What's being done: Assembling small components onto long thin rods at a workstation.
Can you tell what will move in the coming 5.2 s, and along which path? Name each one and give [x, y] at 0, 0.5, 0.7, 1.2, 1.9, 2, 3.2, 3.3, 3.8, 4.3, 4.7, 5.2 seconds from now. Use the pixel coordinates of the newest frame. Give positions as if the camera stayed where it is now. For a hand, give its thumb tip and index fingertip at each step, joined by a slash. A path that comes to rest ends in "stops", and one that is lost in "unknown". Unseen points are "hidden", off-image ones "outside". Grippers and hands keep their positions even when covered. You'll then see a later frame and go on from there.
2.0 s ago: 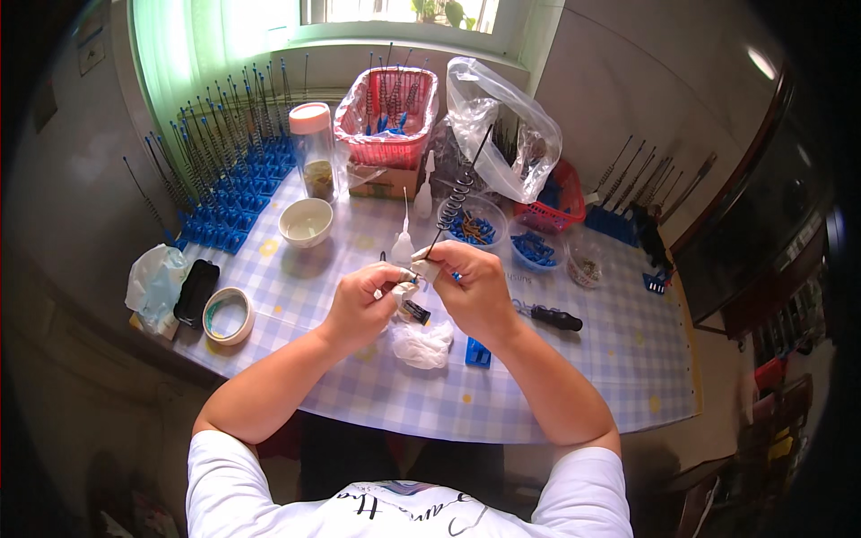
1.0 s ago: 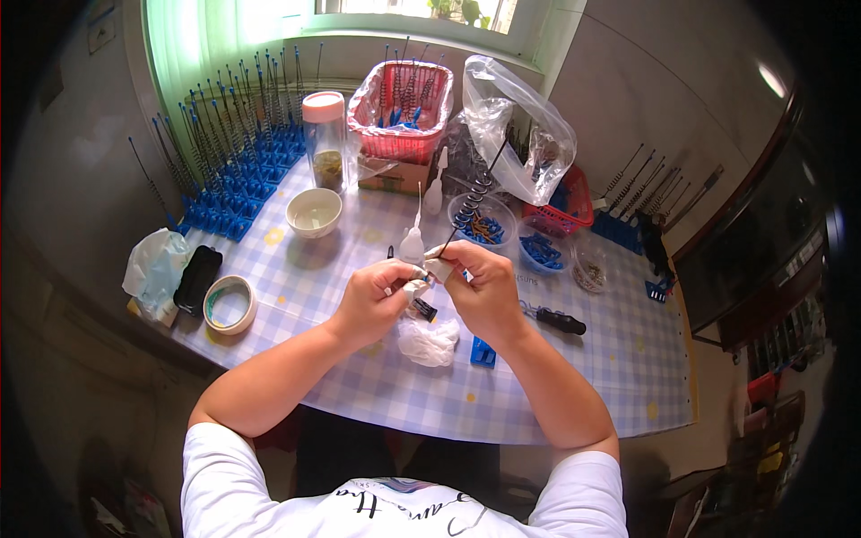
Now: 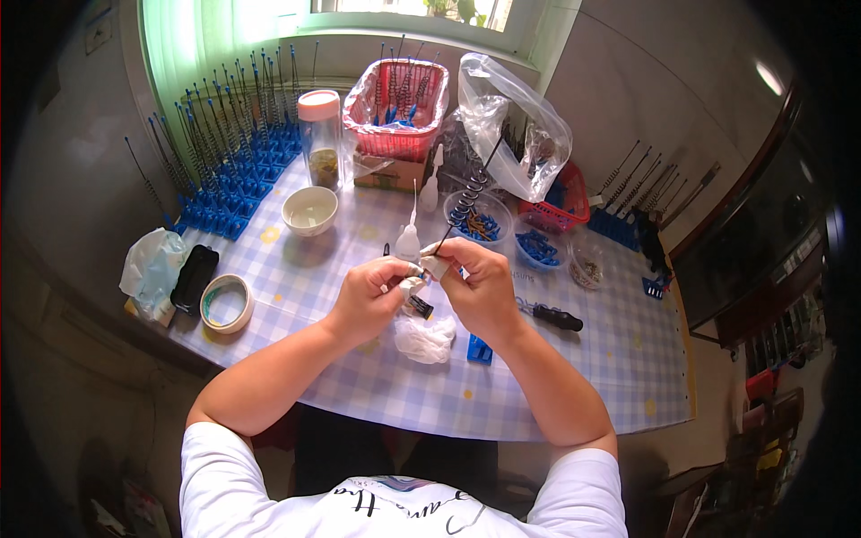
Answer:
thin black coiled rod with end fitting: [467, 200] [466, 200] [467, 200] [466, 200] [466, 201] [466, 201] [464, 193] [464, 192] [488, 207] [490, 221] [496, 220] [505, 217]
right hand: [437, 265]/[430, 257] [437, 264]/[431, 256] [437, 265]/[431, 258] [438, 264]/[429, 256] [439, 265]/[430, 257] [438, 265]/[430, 257] [434, 261]/[429, 254] [436, 265]/[428, 252] [447, 271]/[441, 264] [454, 278]/[451, 270] [466, 264]/[459, 256] [472, 266]/[469, 257]

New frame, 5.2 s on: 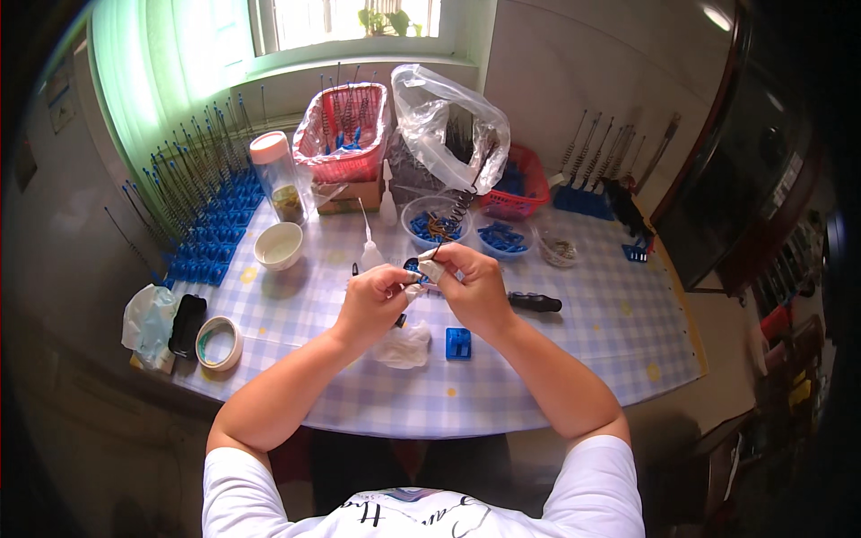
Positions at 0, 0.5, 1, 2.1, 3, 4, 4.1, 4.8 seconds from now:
thin black coiled rod with end fitting: [456, 215] [463, 222] [464, 227] stops
right hand: [432, 269]/[427, 260] [429, 279]/[424, 271] stops

